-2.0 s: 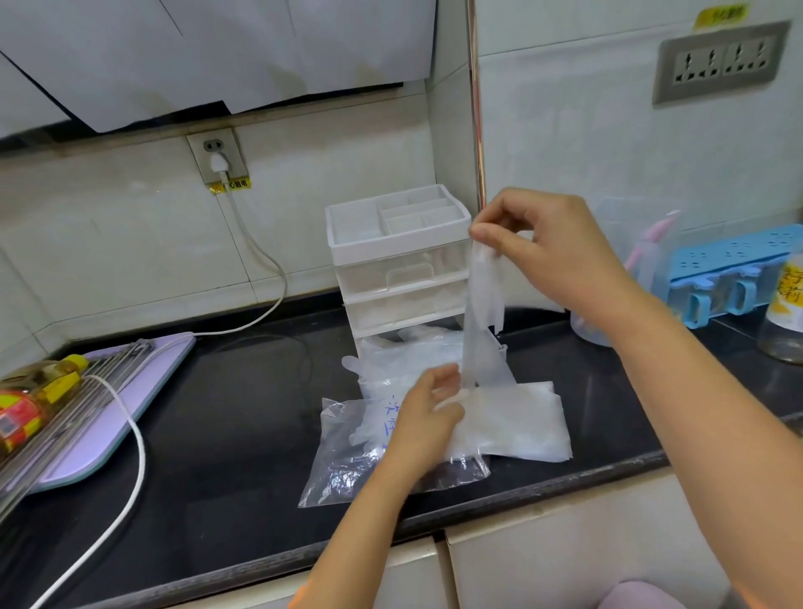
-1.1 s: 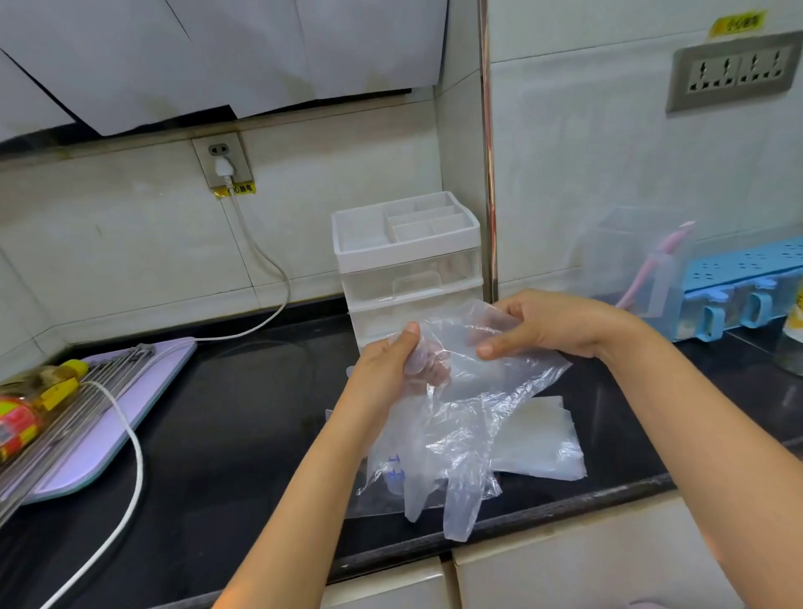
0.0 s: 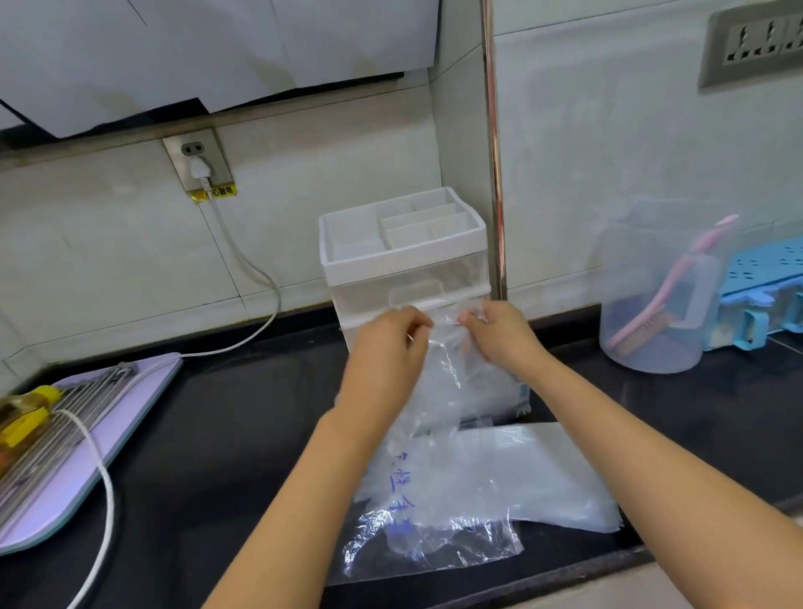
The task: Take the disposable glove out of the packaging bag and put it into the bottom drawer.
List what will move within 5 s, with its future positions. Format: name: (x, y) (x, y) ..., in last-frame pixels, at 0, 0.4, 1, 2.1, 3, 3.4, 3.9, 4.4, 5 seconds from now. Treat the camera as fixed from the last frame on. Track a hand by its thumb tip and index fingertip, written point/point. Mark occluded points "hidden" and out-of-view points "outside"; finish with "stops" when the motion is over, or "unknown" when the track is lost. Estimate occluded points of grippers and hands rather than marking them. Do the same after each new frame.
clear disposable plastic glove: (445, 370) (449, 379) (452, 381) (430, 385) (445, 381) (446, 414) stops
left hand: (419, 322)/(429, 323) (420, 380)/(415, 379) (431, 394)/(437, 395) (379, 409)/(392, 387) (423, 385)/(415, 401) (429, 387)/(420, 402) (542, 495)/(532, 459) (545, 506)/(526, 460) (521, 492)/(506, 448)
right hand: (461, 311)/(459, 324) (467, 333)/(475, 344) (467, 357)/(473, 356) (471, 397)/(454, 370) (480, 386)/(481, 381) (487, 401)/(483, 392) (540, 495)/(555, 428) (563, 473)/(555, 473) (558, 350)/(558, 359)

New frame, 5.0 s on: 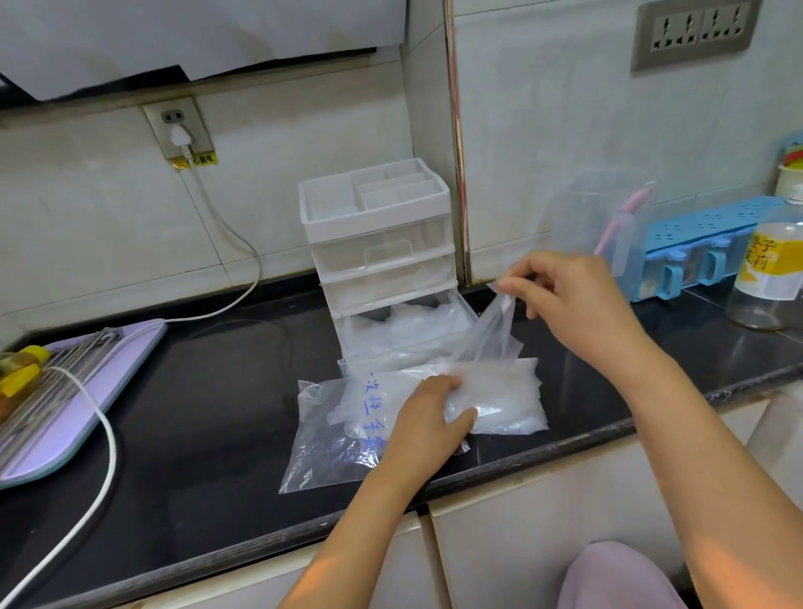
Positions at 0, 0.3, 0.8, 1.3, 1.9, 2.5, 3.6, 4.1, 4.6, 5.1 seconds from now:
clear disposable plastic glove: (489, 337) (478, 312) (437, 274) (425, 261) (399, 293) (417, 305) (404, 325) (408, 321) (395, 335) (395, 335)
left hand: (474, 409)/(464, 378) (462, 400)/(459, 375) (457, 381)/(423, 341) (471, 292)/(417, 238) (378, 265)/(368, 289) (392, 279)/(396, 281) (401, 346)/(392, 319) (412, 345)/(388, 329) (431, 355)/(423, 371) (454, 403)/(440, 374)
right hand: (498, 280)/(497, 287) (483, 218)/(484, 227) (475, 224)/(435, 189) (417, 200)/(432, 199) (425, 258)/(446, 265) (426, 298)/(429, 286) (430, 333)/(417, 311) (423, 309)/(411, 300) (474, 357)/(472, 344) (468, 393)/(468, 363)

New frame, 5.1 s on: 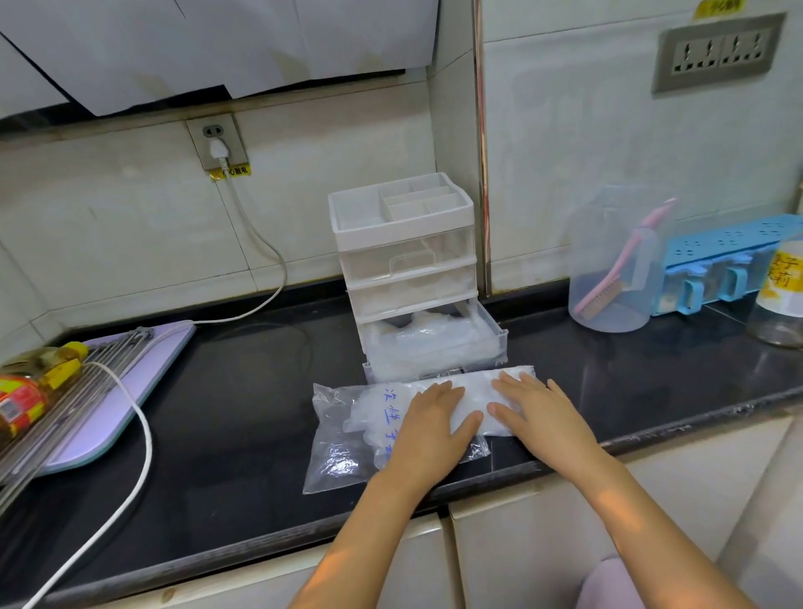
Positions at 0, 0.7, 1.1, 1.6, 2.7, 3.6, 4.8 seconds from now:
clear disposable plastic glove: hidden (505, 375) (503, 325) (486, 328) (419, 242) (426, 306) (436, 335)
left hand: (476, 409)/(462, 380) (488, 417)/(473, 384) (481, 395)/(468, 357) (464, 339)/(460, 327) (422, 298)/(411, 294) (436, 331)/(428, 355) (436, 319)/(429, 327)
right hand: (489, 399)/(489, 371) (515, 337)/(510, 335) (526, 266)/(526, 267) (489, 289)/(488, 297) (460, 279)/(456, 272) (443, 343)/(430, 356) (476, 330)/(476, 330)

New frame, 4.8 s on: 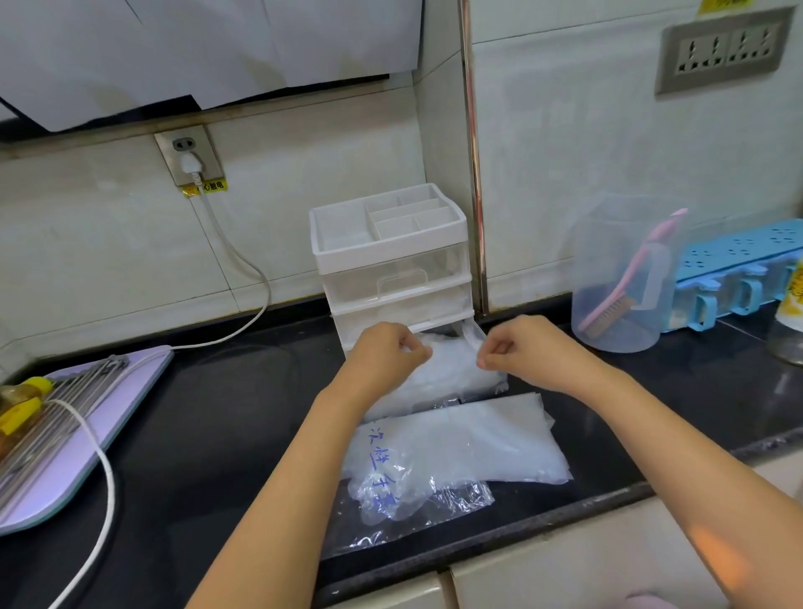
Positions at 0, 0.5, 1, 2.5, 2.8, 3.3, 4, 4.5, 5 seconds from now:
clear disposable plastic glove: hidden hidden hidden (482, 419) (505, 366) (535, 319) (404, 255) (439, 352) (421, 355)
left hand: (429, 349)/(422, 358) (501, 469)/(484, 423) (511, 486)/(492, 444) (489, 428)/(472, 418) (488, 442)/(456, 403) (505, 314)/(443, 279) (357, 290)/(357, 272) (398, 371)/(389, 379) (415, 349)/(414, 368)
right hand: (474, 361)/(473, 361) (510, 467)/(506, 407) (521, 454)/(508, 456) (482, 378)/(467, 376) (518, 272)/(489, 273) (486, 270)/(499, 269) (458, 248)/(439, 240) (475, 310)/(452, 323) (440, 376)/(416, 367)

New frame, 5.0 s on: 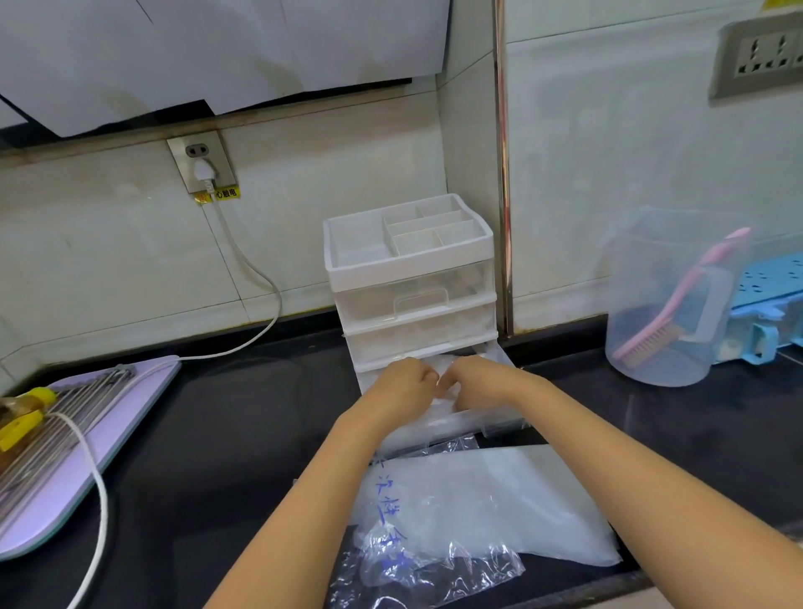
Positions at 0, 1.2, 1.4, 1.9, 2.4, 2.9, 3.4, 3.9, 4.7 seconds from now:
clear disposable plastic glove: (442, 387) (451, 412) (451, 412) (451, 412) (451, 412) (451, 412) (451, 412) (451, 412) hidden
clear disposable plastic glove: hidden hidden hidden hidden hidden hidden (551, 507) (549, 492) (543, 383)
left hand: (434, 375)/(432, 395) (434, 382)/(418, 382) (434, 384)/(420, 367) (534, 538)/(519, 474) (519, 485)/(508, 466) (539, 503)/(517, 483) (523, 487)/(510, 493) (511, 473)/(509, 494) (577, 451)/(452, 358)
right hand: (460, 405)/(434, 392) (511, 381)/(496, 375) (537, 442)/(519, 427) (542, 514)/(526, 480) (527, 462)/(521, 461) (554, 512)/(541, 489) (530, 466)/(531, 467) (534, 476)/(510, 433) (535, 295)/(533, 303)

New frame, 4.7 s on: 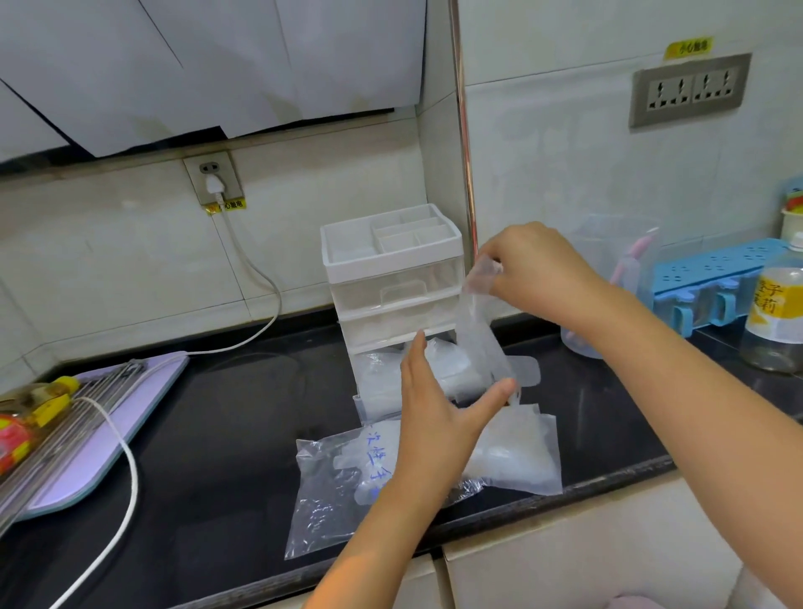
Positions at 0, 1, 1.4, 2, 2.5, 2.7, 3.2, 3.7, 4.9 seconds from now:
clear disposable plastic glove: (489, 339) (408, 266) (434, 354) (419, 359) (423, 364) (420, 368) (442, 368) (423, 372) (423, 372)
clear disposable plastic glove: hidden hidden hidden hidden hidden hidden hidden (501, 446) (527, 382)
left hand: (511, 383)/(423, 325) (364, 291)/(359, 292) (403, 372)/(398, 372) (425, 377)/(403, 388) (411, 382)/(409, 378) (413, 398)/(403, 391) (419, 384)/(401, 364) (485, 436)/(479, 419) (522, 468)/(453, 380)
right hand: (484, 275)/(483, 282) (466, 258)/(445, 248) (479, 334)/(465, 335) (436, 371)/(427, 374) (446, 373)/(412, 366) (451, 368)/(429, 350) (451, 332)/(440, 337) (514, 474)/(492, 426) (529, 287)/(530, 296)

